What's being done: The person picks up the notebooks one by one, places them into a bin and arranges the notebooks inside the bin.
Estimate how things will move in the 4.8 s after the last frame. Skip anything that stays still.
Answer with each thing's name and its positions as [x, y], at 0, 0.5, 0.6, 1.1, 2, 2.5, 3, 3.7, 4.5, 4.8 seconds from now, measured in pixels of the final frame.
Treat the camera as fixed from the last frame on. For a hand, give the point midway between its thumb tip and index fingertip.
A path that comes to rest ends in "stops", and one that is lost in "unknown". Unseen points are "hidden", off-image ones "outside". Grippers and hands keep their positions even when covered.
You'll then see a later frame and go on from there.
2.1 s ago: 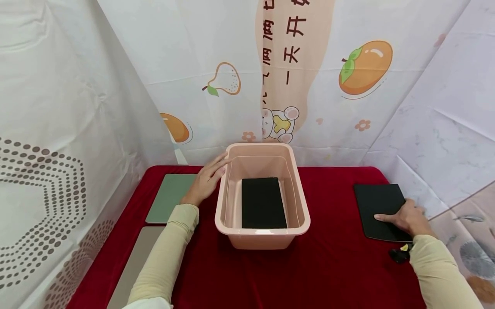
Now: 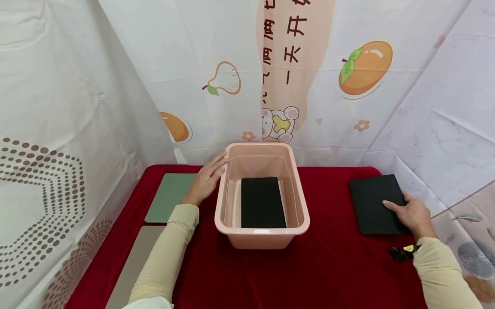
black notebook: [378, 204] [376, 197] [375, 197] [375, 191] [376, 177] [376, 170] [374, 163] [361, 158] [349, 150] [344, 147]
right hand: [397, 196] [395, 189] [395, 189] [393, 183] [395, 171] [395, 164] [394, 155] [379, 148] [367, 139] [360, 137]

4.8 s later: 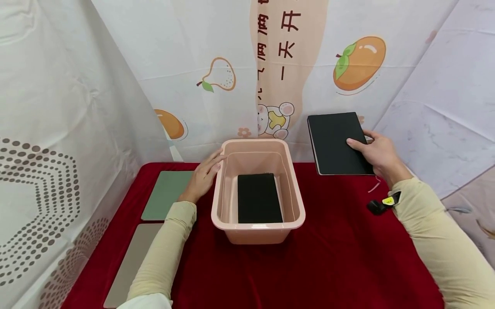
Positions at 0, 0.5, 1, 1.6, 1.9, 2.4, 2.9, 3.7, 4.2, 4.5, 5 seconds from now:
black notebook: [339, 143] [330, 140] [322, 138] [308, 137] [303, 136] [290, 143] [280, 140] [269, 146] [263, 153] [260, 157] [256, 163]
right hand: [354, 132] [344, 129] [337, 127] [322, 124] [315, 125] [303, 129] [293, 126] [276, 133] [272, 138] [269, 144] [266, 150]

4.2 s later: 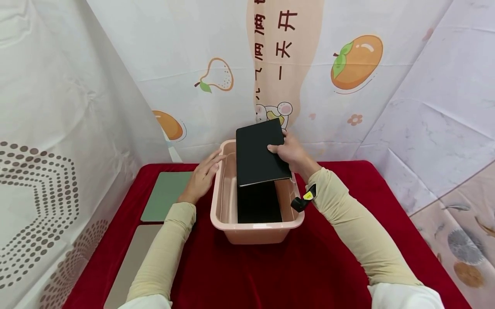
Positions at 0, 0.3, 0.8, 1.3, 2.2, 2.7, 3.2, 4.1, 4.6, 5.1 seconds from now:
black notebook: [261, 153] [259, 157] [254, 163] [253, 168] [249, 175] [248, 177] [251, 182] [253, 187] [254, 190] [257, 197]
right hand: [270, 138] [268, 144] [264, 149] [257, 157] [252, 163] [253, 166] [254, 168] [257, 171] [259, 171] [257, 165]

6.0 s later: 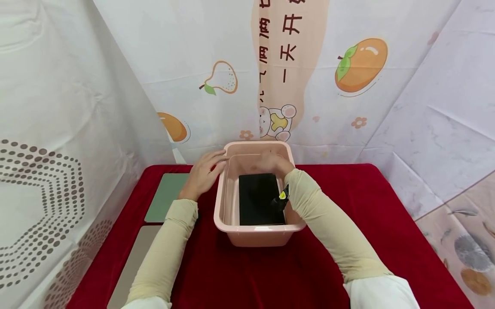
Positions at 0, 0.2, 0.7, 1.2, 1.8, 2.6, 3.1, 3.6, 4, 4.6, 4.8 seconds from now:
left hand: [225, 161] [226, 159] [226, 153] [224, 147] [217, 146] unknown

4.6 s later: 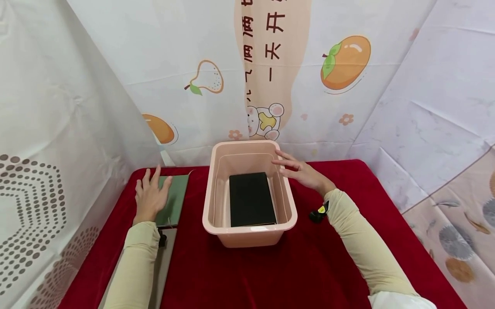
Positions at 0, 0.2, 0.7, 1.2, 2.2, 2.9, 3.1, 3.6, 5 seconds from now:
green notebook: [170, 202] [170, 202] [170, 202] [170, 202] [163, 200] [164, 199] [164, 198] [165, 196] [162, 193]
left hand: [159, 171] [158, 174] [157, 185] [154, 194] [149, 204] [148, 201] [150, 203] [150, 196] [149, 183]

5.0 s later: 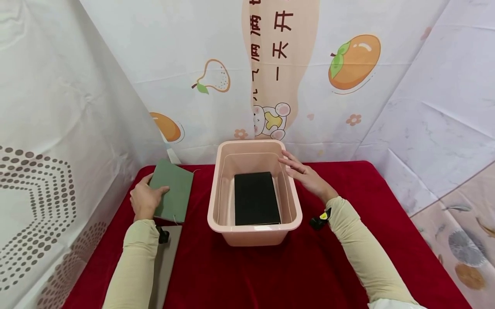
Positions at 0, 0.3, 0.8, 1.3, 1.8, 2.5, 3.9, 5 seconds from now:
green notebook: [169, 191] [167, 188] [167, 182] [170, 175] [171, 167] [177, 158] [204, 149] [222, 151]
left hand: [155, 180] [152, 177] [150, 170] [151, 163] [150, 154] [153, 146] [179, 135] [196, 137]

